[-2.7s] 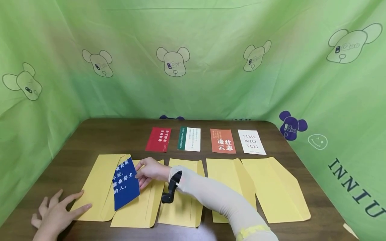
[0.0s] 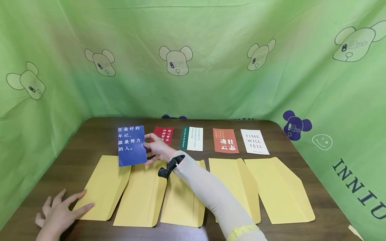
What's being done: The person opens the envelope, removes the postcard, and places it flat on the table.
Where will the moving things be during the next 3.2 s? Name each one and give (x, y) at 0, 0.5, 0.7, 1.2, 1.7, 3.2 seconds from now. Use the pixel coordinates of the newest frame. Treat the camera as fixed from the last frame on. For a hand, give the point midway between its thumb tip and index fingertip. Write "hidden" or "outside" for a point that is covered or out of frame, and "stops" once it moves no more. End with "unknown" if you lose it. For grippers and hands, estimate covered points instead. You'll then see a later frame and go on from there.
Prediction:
blue postcard with white Chinese text: (131, 146) (130, 142) (130, 140) (131, 137) stops

